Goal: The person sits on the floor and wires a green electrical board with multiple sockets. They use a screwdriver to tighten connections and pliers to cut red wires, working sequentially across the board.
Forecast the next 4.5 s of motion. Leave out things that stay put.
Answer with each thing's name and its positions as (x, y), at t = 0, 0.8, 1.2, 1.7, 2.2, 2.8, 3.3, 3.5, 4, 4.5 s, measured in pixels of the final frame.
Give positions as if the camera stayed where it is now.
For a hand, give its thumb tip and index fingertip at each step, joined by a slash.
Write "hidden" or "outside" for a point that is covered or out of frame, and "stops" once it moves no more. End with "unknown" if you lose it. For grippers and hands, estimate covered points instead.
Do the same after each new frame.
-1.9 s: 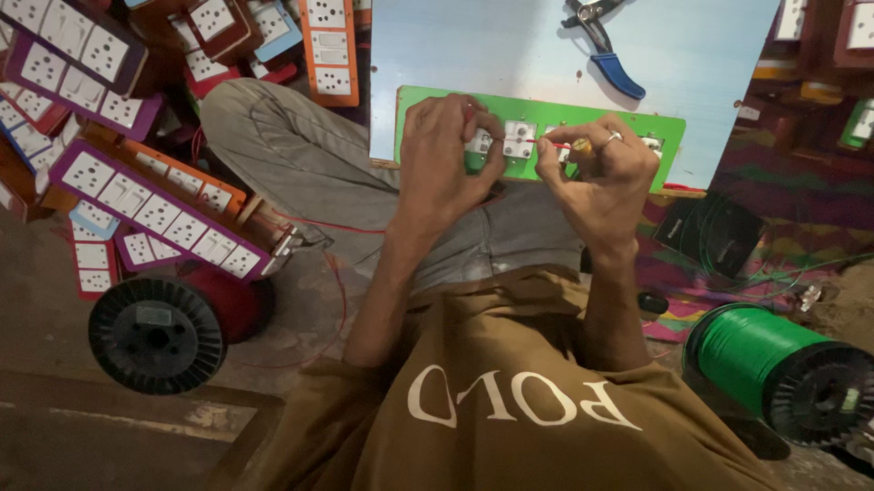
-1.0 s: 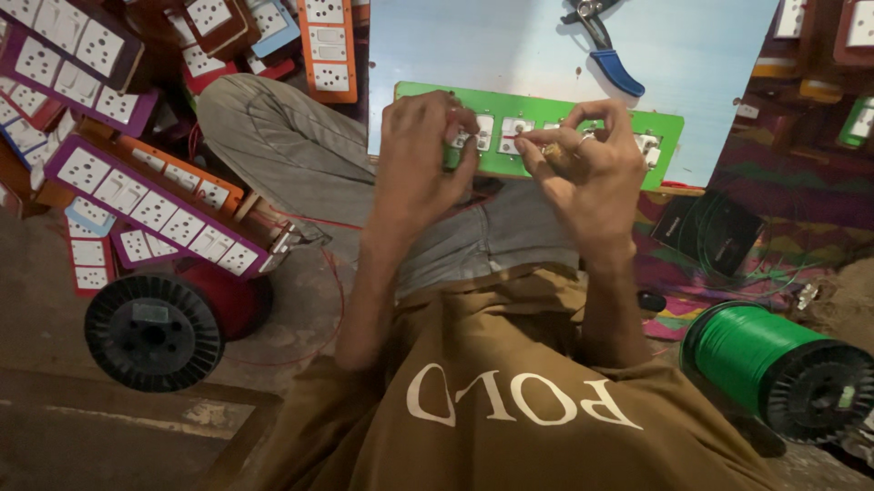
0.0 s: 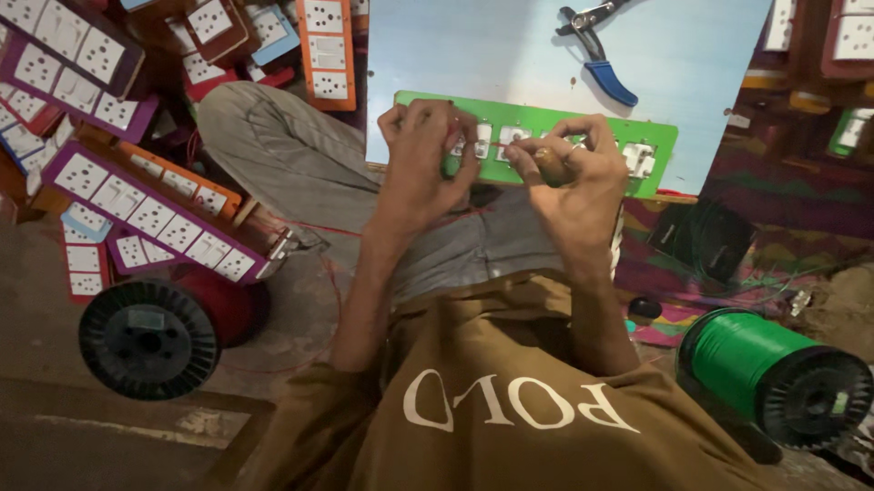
yellow-handled screwdriver: (545, 160) (487, 133) (474, 144) (463, 152) (505, 151) (508, 141) (509, 139) (502, 137) (499, 152) (505, 158)
left hand: (474, 151)/(469, 131) (471, 145)/(452, 126) (467, 145)/(441, 136) (463, 153)/(446, 125) (493, 166)/(466, 130) (487, 145)/(446, 149) (488, 149)/(444, 149) (488, 143)/(445, 149) (486, 150)/(449, 137) (490, 146)/(455, 132)
right hand: (512, 151)/(523, 133) (495, 136)/(510, 123) (481, 146)/(461, 141) (458, 156)/(455, 140) (498, 157)/(521, 118) (511, 135)/(514, 120) (532, 137)/(516, 133) (515, 132)/(504, 120) (495, 145)/(486, 133) (510, 151)/(486, 125)

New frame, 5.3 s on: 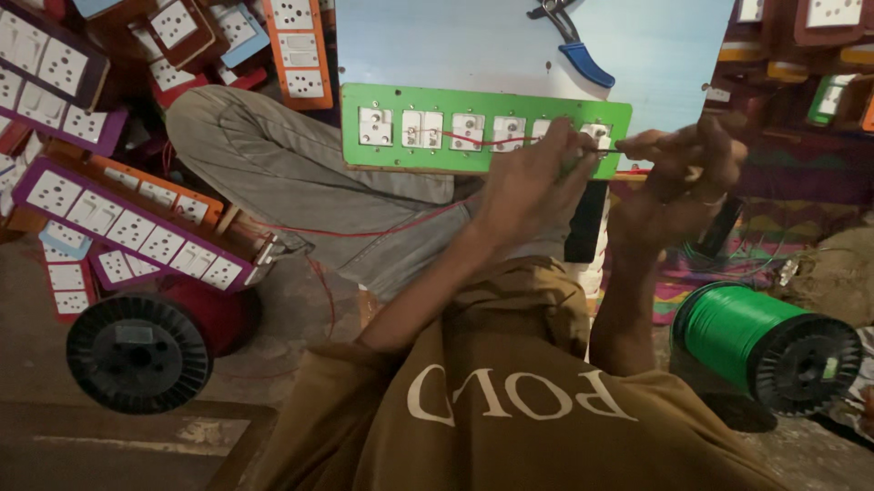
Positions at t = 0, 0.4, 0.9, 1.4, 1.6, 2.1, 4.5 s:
yellow-handled screwdriver: (628, 150) (616, 163) (626, 160) (624, 163) (622, 157) (623, 157) (524, 86)
left hand: (597, 159)/(575, 136) (587, 163)/(567, 144) (570, 175)/(569, 148) (537, 189)/(569, 146) (538, 187)/(571, 146) (542, 178)/(571, 150) (587, 152)/(581, 130)
right hand: (694, 153)/(712, 119) (634, 152)/(652, 150) (650, 160)/(653, 154) (643, 156)/(645, 158) (664, 158)/(655, 153) (671, 159)/(657, 156) unknown

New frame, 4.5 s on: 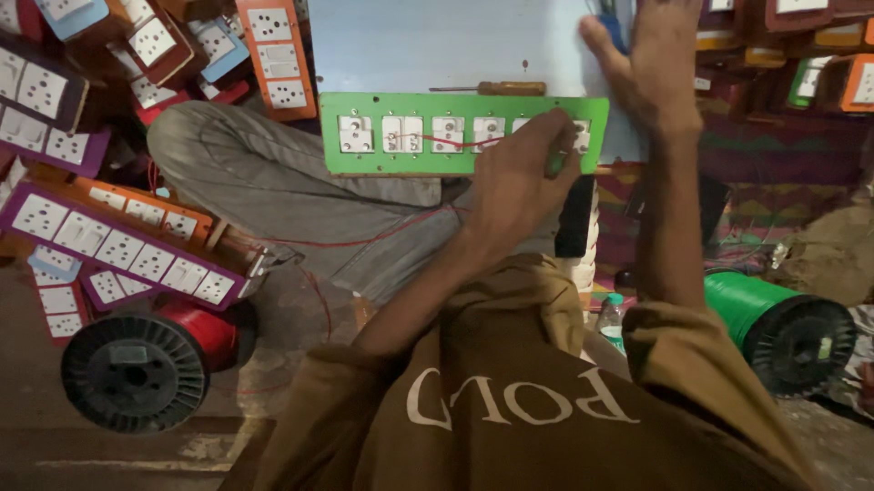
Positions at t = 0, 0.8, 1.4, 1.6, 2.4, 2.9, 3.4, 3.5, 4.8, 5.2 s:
yellow-handled screwdriver: (494, 89) (494, 89) (494, 89) (494, 89) (494, 89) (494, 89) (494, 89) (494, 89) (591, 174) (578, 177)
blue-handled pliers: hidden (550, 198) (568, 214) (568, 217) (613, 185) (625, 177) (552, 35) (540, 41) stops
left hand: (573, 153)/(566, 131) (539, 165)/(534, 153) (553, 215)/(535, 195) (563, 217)/(558, 200) (571, 149)/(562, 144) (596, 163)/(598, 145) (566, 158)/(543, 136) (553, 156)/(536, 131) (544, 151)/(551, 129) (536, 154)/(548, 128)

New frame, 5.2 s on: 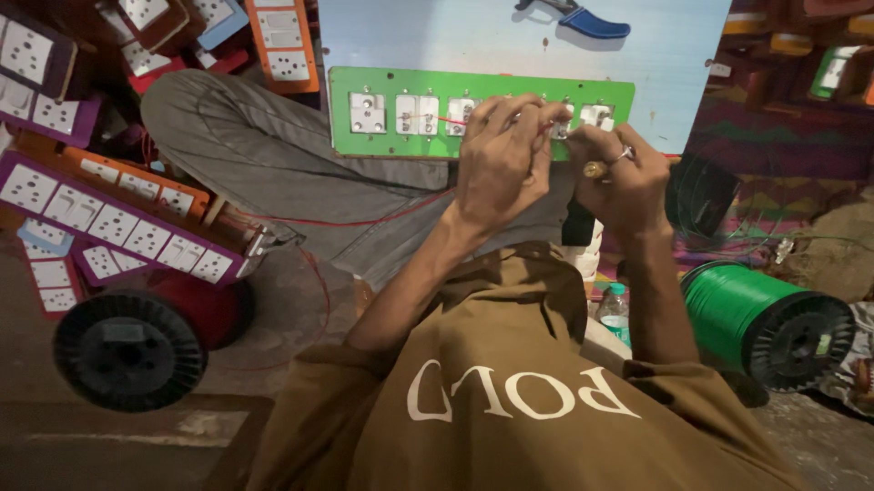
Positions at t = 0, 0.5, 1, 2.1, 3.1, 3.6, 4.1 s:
yellow-handled screwdriver: (590, 164) (607, 153) (590, 159) (595, 136) stops
left hand: (545, 138)/(559, 109) (545, 138)/(558, 108) (543, 142)/(558, 109) (562, 143)/(547, 127) (559, 145)/(542, 123) (557, 141)/(533, 137) (559, 146)/(544, 122)
right hand: (575, 140)/(580, 130) (570, 136)/(582, 128) (572, 148)/(577, 130) (621, 132)/(650, 114) (652, 134)/(648, 118) (630, 131)/(650, 122) (624, 147)/(649, 114)

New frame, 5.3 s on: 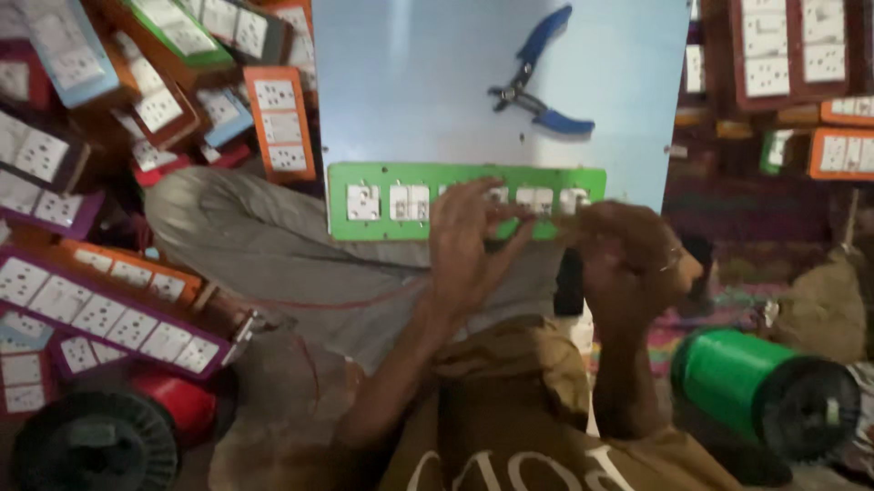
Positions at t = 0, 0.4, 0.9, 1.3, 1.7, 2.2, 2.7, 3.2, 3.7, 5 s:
yellow-handled screwdriver: (571, 222) (560, 217) (544, 224) (545, 226) (548, 227) (544, 229) (551, 226) (549, 229) (550, 228) (492, 168)
blue-handled pliers: (530, 95) (530, 95) (530, 95) (530, 95) (530, 95) (530, 95) (530, 95) (530, 95) (530, 95) (661, 123)
left hand: (529, 225)/(515, 209) (526, 238)/(504, 224) (485, 256)/(507, 217) (492, 253)/(507, 227) (484, 256)/(503, 218) (488, 246)/(503, 213) (493, 246)/(508, 212) (510, 235)/(516, 211) (513, 237)/(517, 212) (472, 252)/(463, 238)
right hand: (586, 222)/(602, 208) (576, 219)/(580, 207) (554, 226)/(566, 222) (540, 233)/(554, 226) (554, 230)/(561, 233) (560, 229)/(564, 232) (588, 215)/(588, 208) (560, 225)/(580, 211) (573, 230)/(585, 209) (665, 129)/(637, 111)

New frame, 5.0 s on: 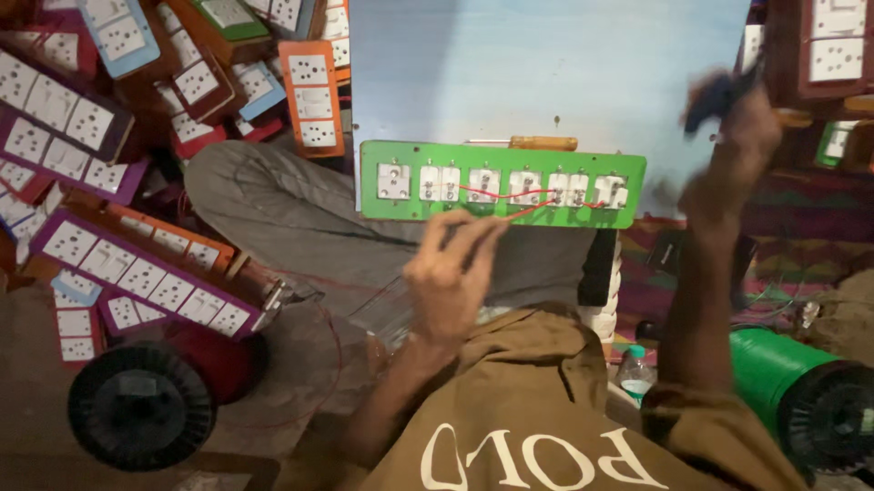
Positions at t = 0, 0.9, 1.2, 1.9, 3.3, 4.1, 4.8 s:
yellow-handled screwdriver: (527, 142) (527, 142) (527, 142) (527, 142) (556, 138) (543, 209) (574, 231)
blue-handled pliers: (717, 98) (531, 265) (535, 277) (592, 237) (564, 86) stops
long red wire: (376, 289) (375, 312) (377, 304) (384, 278) (371, 271) stops
left hand: (503, 230)/(495, 215) (510, 231)/(505, 215) (524, 261)/(499, 259) (553, 206)/(544, 197) (531, 215)/(506, 206) (519, 208)/(511, 187) (506, 199)/(497, 190)
right hand: (722, 105)/(690, 85) (509, 274)/(524, 233) (529, 283)/(539, 245) (575, 253)/(607, 198) (575, 142)/(588, 122) (542, 219)/(550, 213) (539, 205)/(552, 197)

